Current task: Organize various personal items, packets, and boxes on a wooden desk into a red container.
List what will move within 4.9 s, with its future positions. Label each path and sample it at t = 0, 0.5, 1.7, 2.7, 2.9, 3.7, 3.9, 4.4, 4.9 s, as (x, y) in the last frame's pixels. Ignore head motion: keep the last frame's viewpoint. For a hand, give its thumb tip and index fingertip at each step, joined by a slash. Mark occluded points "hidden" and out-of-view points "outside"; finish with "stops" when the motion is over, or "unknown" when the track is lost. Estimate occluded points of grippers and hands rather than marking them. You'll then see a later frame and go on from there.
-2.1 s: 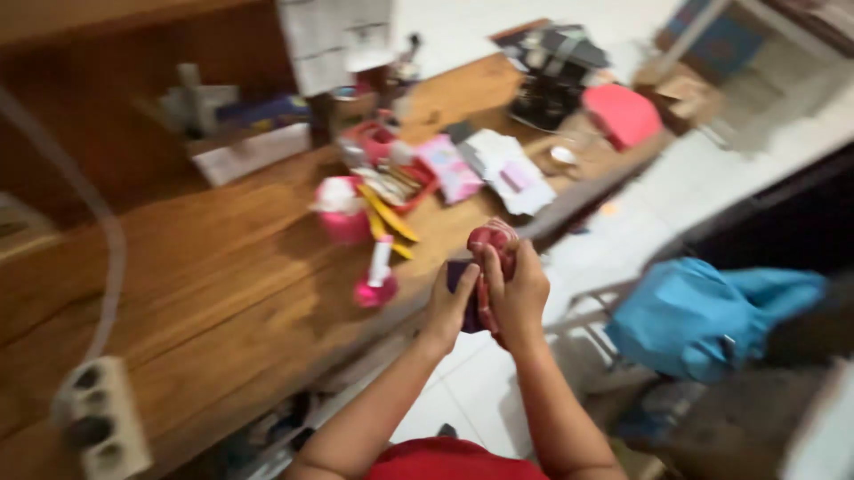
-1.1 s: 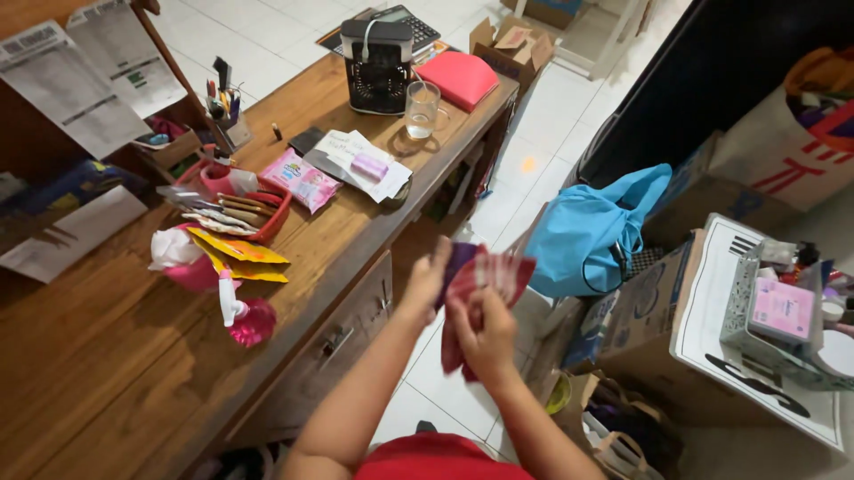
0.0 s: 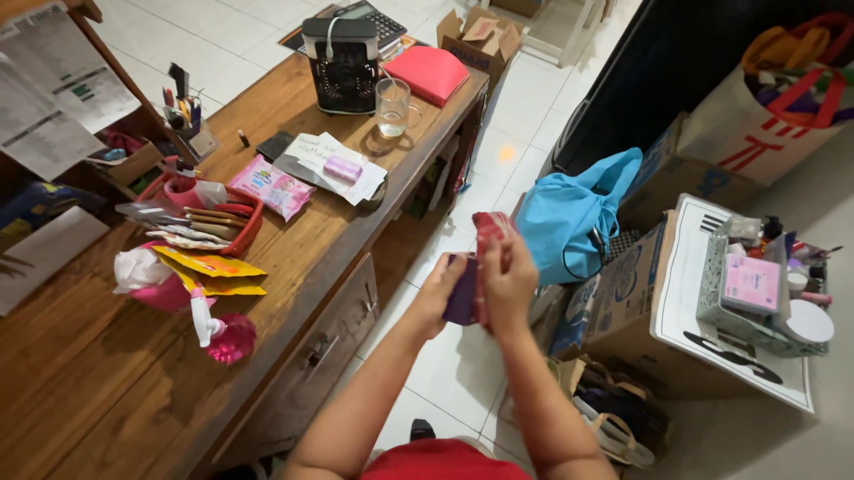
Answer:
small purple box: (462, 291) (440, 265) (443, 259) (418, 249) (437, 247) (455, 278) (460, 263) (464, 270) (452, 273)
red plaid cloth: (491, 253) (478, 300) (478, 307) (500, 264) (482, 274) (464, 265) (472, 263) (470, 256) (477, 292)
left hand: (454, 254)/(468, 256) (422, 238)/(450, 242) (453, 276)/(431, 214) (408, 236)/(432, 233) (422, 236)/(462, 240) (455, 263)/(438, 247) (476, 277)/(452, 249) (472, 294)/(447, 243) (469, 326)/(478, 275)
right hand: (487, 254)/(487, 264) (467, 288)/(471, 299) (504, 269)/(492, 278) (523, 248)/(520, 244) (464, 264)/(472, 258) (485, 262)/(488, 236) (493, 259)/(487, 236) (487, 270)/(480, 237) (490, 292)/(490, 259)

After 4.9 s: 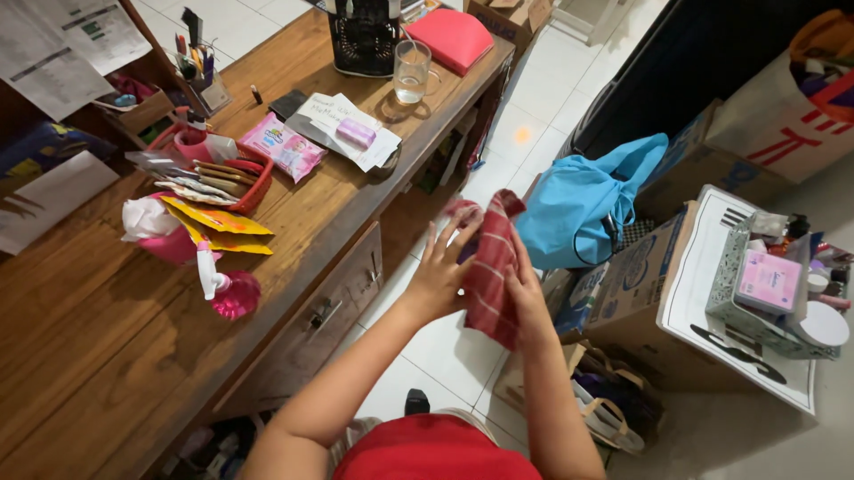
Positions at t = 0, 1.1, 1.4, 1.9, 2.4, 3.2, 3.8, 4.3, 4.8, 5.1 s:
small purple box: (467, 245) (463, 222) (452, 237) (411, 239) (457, 282) (449, 284) (411, 287) (291, 306) (275, 308) (272, 313)
red plaid cloth: (491, 267) (485, 253) (470, 279) (441, 244) (461, 317) (499, 281) (430, 345) (347, 232) (299, 258) (299, 258)
left hand: (480, 299)/(495, 249) (471, 231)/(461, 210) (445, 231)/(427, 197) (421, 240)/(426, 226) (465, 298)/(456, 261) (434, 268)/(452, 270) (428, 309)/(394, 255) (307, 305)/(268, 290) (281, 299)/(272, 286) (287, 314)/(275, 296)
right hand: (505, 267)/(506, 234) (490, 251)/(486, 229) (476, 244)/(450, 231) (448, 260)/(452, 237) (476, 288)/(465, 287) (523, 274)/(501, 262) (445, 274)/(417, 286) (343, 214)/(343, 200) (295, 332)/(282, 288) (307, 326)/(299, 290)

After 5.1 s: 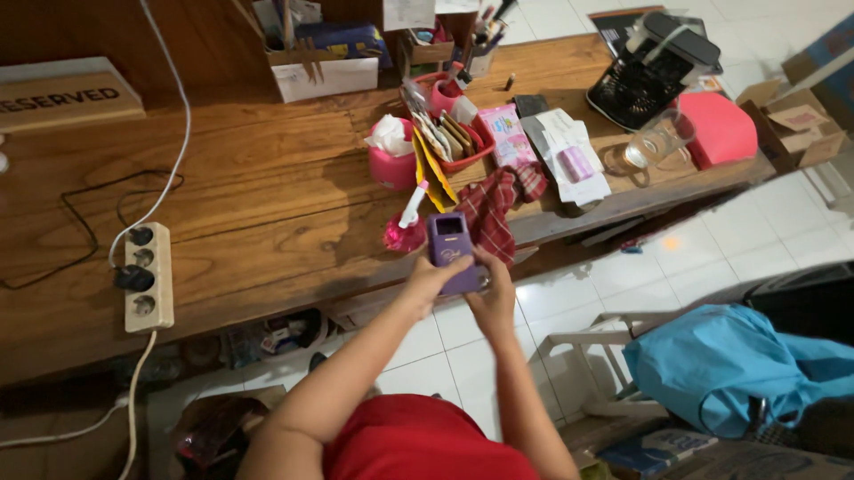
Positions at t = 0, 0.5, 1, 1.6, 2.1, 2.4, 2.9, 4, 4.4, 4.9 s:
small purple box: (454, 252) (388, 303) (300, 286) (249, 263) (277, 249) (280, 236) (272, 204) (257, 206) (257, 210) (268, 222)
left hand: (468, 262)/(461, 241) (391, 331)/(400, 290) (298, 320)/(313, 279) (240, 303)/(269, 253) (266, 287)/(289, 252) (265, 272)/(287, 232) (281, 226)/(254, 198) (257, 217)/(247, 204) (259, 223)/(247, 208) (264, 226)/(260, 218)
right hand: (470, 281)/(487, 250) (408, 280)/(400, 254) (314, 250)/(308, 231) (272, 237)/(265, 211) (303, 210)/(297, 195) (310, 199)/(304, 181) (325, 203)/(313, 196) (306, 210)/(305, 205) (308, 204)/(306, 198) (292, 243)/(282, 220)

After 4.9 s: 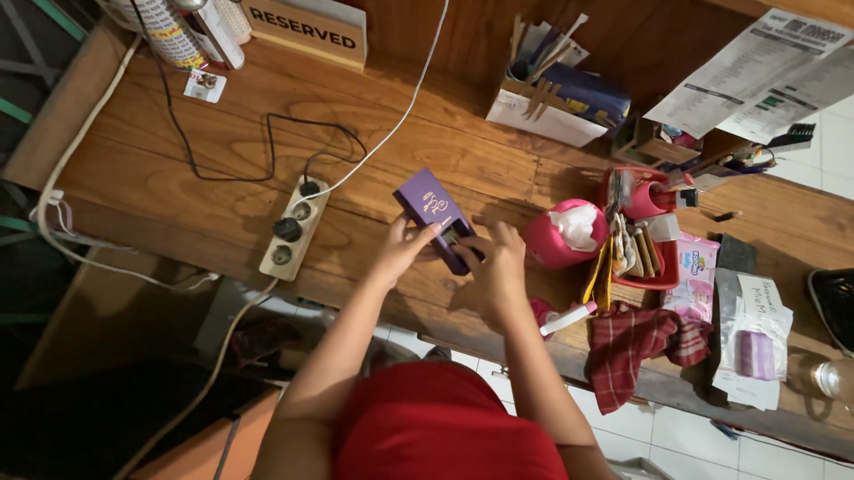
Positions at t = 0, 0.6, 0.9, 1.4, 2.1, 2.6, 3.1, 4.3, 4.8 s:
small purple box: (436, 220) (439, 228) (447, 249) (437, 238) (305, 194) (207, 118) (202, 108) (179, 101) (179, 101)
small metal jewelry piece: (207, 81) (207, 81) (207, 81) (207, 81) (207, 81) (207, 81) (207, 81) (180, 65) (200, 74)
left hand: (434, 225)/(428, 209) (430, 233)/(410, 194) (411, 230)/(388, 178) (409, 236)/(387, 197) (283, 181)/(277, 163) (144, 145)/(128, 147) (93, 128)/(69, 129) (113, 136)/(93, 135) (158, 58)/(180, 55)
right hand: (458, 264)/(463, 240) (448, 293)/(483, 230) (463, 297)/(487, 245) (488, 260)/(512, 216) (373, 171)/(372, 154) (239, 86)/(237, 86) (223, 77)/(232, 80) (173, 54)/(170, 54) (171, 56)/(172, 56)

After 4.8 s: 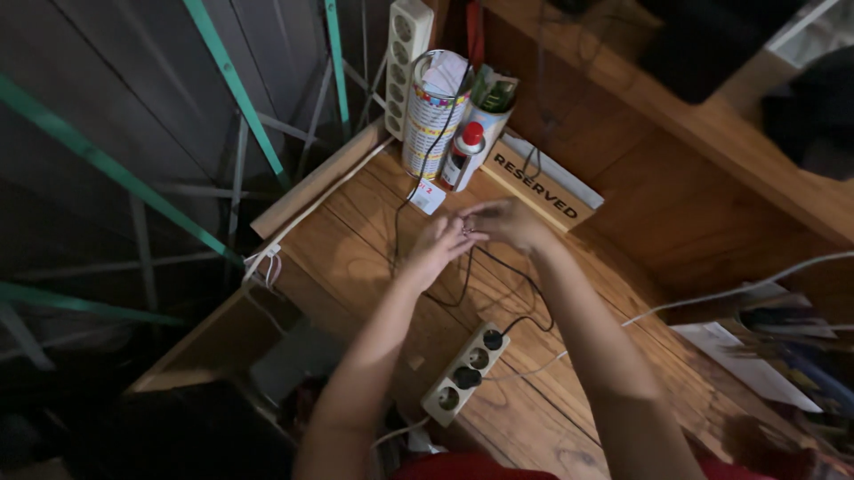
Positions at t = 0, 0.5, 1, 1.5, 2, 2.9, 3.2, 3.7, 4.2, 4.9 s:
small purple box: (432, 240) (432, 240) (432, 240) (432, 240) (452, 238) (469, 222) (436, 223) (392, 235) (379, 205) (431, 212)
small white jewelry card: (427, 197) (427, 197) (427, 197) (427, 197) (427, 197) (427, 197) (427, 197) (427, 195) (453, 88) (456, 64)
small metal jewelry piece: (466, 229) (478, 241) hidden hidden hidden hidden hidden hidden hidden hidden
left hand: (451, 218)/(464, 215) (461, 231)/(476, 228) (493, 239)/(503, 229) (509, 230)/(517, 225) (437, 235)/(429, 211) (456, 246)/(442, 211) (424, 249)/(413, 217) (381, 261)/(368, 228) (376, 236)/(352, 205) (422, 237)/(404, 193)
right hand: (470, 228)/(464, 220) (503, 244)/(489, 232) (518, 238)/(490, 239) (509, 216)/(484, 208) (457, 223)/(458, 226) (508, 182)/(481, 193) (486, 183)/(462, 193) (433, 208)/(450, 182) (467, 99)/(476, 104) (477, 181)/(450, 190)

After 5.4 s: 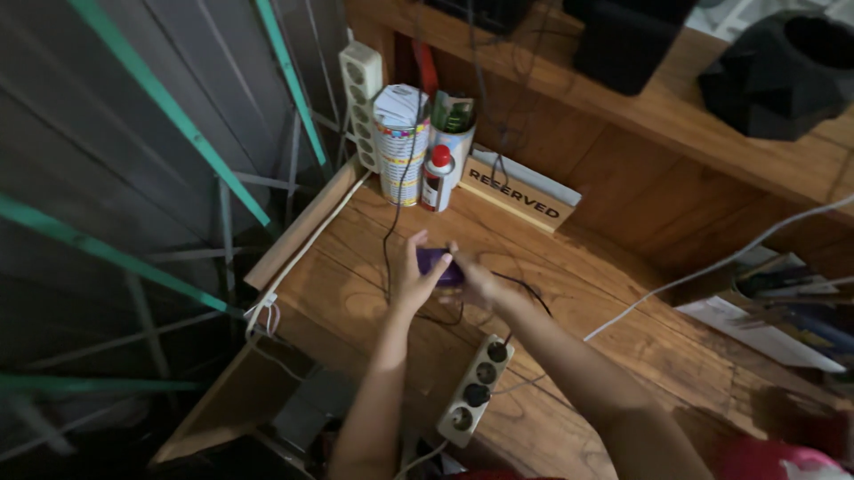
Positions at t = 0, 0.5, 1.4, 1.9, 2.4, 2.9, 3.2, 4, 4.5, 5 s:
small purple box: (439, 265) (612, 313) outside outside outside outside outside (633, 464) (630, 471) outside
red basket of packets: outside outside outside outside outside outside outside (639, 479) outside outside
left hand: (450, 257)/(427, 230) (612, 356)/(610, 279) outside (809, 465)/(793, 421) (785, 466)/(761, 421) (735, 444)/(716, 404) (732, 440)/(719, 400) (563, 439)/(548, 437) (570, 453)/(555, 428) outside
right hand: (458, 242)/(439, 253) (645, 317)/(636, 299) outside outside outside outside outside outside outside outside/(679, 461)

